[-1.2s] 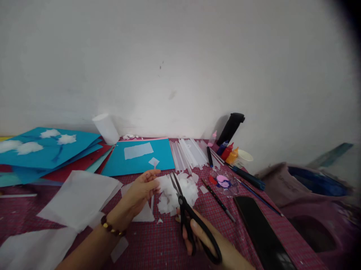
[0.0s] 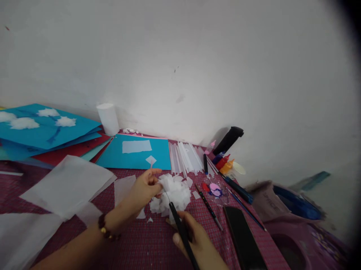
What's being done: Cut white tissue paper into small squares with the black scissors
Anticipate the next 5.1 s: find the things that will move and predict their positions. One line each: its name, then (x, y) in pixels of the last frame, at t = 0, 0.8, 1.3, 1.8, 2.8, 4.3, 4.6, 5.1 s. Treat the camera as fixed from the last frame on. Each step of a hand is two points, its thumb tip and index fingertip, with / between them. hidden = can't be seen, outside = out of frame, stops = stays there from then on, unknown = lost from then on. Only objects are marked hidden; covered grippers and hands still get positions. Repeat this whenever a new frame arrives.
black scissors: (178, 221) (181, 215) (184, 211) (182, 217) (193, 211) (179, 229) (183, 234) (182, 227)
narrow white tissue strip: (91, 217) (91, 217) (91, 217) (91, 217) (91, 217) (111, 225) (139, 206) (143, 211)
left hand: (164, 185)/(162, 173) (164, 187)/(165, 174) (164, 189)/(169, 175) (170, 185)/(172, 172) unknown
right hand: (172, 236)/(171, 218) (185, 221)/(171, 221) (197, 213)/(172, 218) (196, 219)/(170, 223) (201, 217)/(180, 211) (184, 245)/(168, 226) (182, 257)/(170, 223) (178, 251)/(173, 213)

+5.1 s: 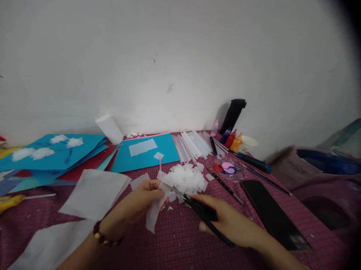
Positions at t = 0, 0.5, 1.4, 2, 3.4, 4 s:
black scissors: (199, 208) (197, 208) (204, 203) (200, 203) (209, 191) (208, 195)
narrow white tissue strip: (157, 201) (159, 199) (162, 180) (164, 190) (180, 168) (180, 173)
left hand: (168, 196)/(167, 198) (172, 193)/(171, 197) (168, 177)/(168, 180) (173, 184)/(171, 189) (185, 169)/(184, 172) (188, 174)/(185, 176)
right hand: (198, 229)/(187, 198) (199, 229)/(186, 199) (204, 219)/(192, 200) (202, 221)/(194, 194) (203, 197)/(195, 181) (202, 203)/(195, 187)

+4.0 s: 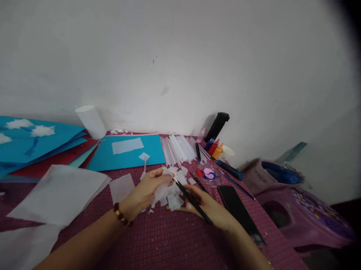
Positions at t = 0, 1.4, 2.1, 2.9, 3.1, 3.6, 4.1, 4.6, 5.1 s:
black scissors: (191, 199) (189, 197) (194, 193) (190, 191) (189, 191) (191, 192) (189, 195) (192, 192) (192, 193)
narrow white tissue strip: (166, 176) (164, 179) (162, 172) (152, 161) (162, 166) (166, 168) (165, 174) (164, 176) (160, 173)
left hand: (174, 177)/(171, 179) (173, 183)/(170, 186) (163, 172)/(160, 177) (158, 163)/(154, 165) (163, 166)/(158, 166) (167, 173)/(166, 175) (172, 177)/(172, 178) (168, 177)/(164, 181) (158, 174)/(156, 179)
right hand: (185, 206)/(178, 190) (188, 214)/(181, 190) (190, 205)/(186, 189) (192, 205)/(191, 182) (194, 204)/(191, 181) (190, 208)/(186, 187) (189, 210)/(183, 192) (190, 202)/(185, 191) (191, 209)/(188, 189)

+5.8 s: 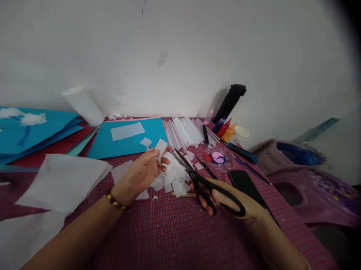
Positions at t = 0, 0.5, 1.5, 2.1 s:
narrow white tissue strip: (161, 149) (160, 153) (166, 160) hidden
left hand: (162, 150)/(161, 152) (162, 154)/(158, 156) (172, 166)/(169, 174) (164, 164)/(167, 152)
right hand: (211, 193)/(195, 193) (212, 185)/(192, 188) (194, 201)/(187, 185) (202, 197)/(193, 188)

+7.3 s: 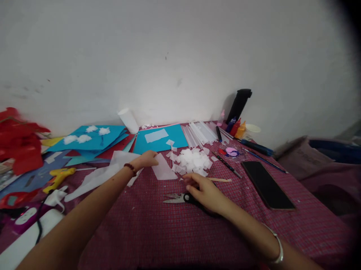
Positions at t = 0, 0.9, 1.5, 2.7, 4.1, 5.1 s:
wide white tissue strip: (162, 168) (165, 167) (178, 168) (177, 172) (180, 185) (183, 189)
left hand: (160, 162)/(160, 161) (148, 169)/(147, 169) (163, 163)/(163, 161) (165, 169)/(165, 164) (185, 183)/(181, 178) (189, 190)/(183, 194)
right hand: (188, 186)/(182, 179) (178, 170)/(177, 170) (193, 167)/(192, 165) (193, 170)/(193, 175) (177, 179)/(180, 179) (185, 170)/(182, 174)

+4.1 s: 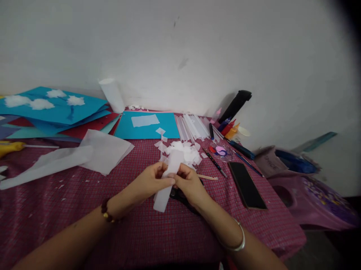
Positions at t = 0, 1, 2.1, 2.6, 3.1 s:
black scissors: (179, 196) (179, 196) (175, 151) (156, 190) (157, 191)
wide white tissue strip: (169, 181) (172, 185) (147, 159) (128, 141) (166, 166)
left hand: (177, 181)/(171, 174) (178, 187)/(170, 191) (156, 158)/(157, 158) (124, 137)/(125, 138) (164, 162)/(169, 163)
right hand: (169, 174)/(170, 175) (178, 166)/(174, 169) (168, 164)/(171, 148) (167, 198)/(157, 186) (167, 173)/(169, 163)

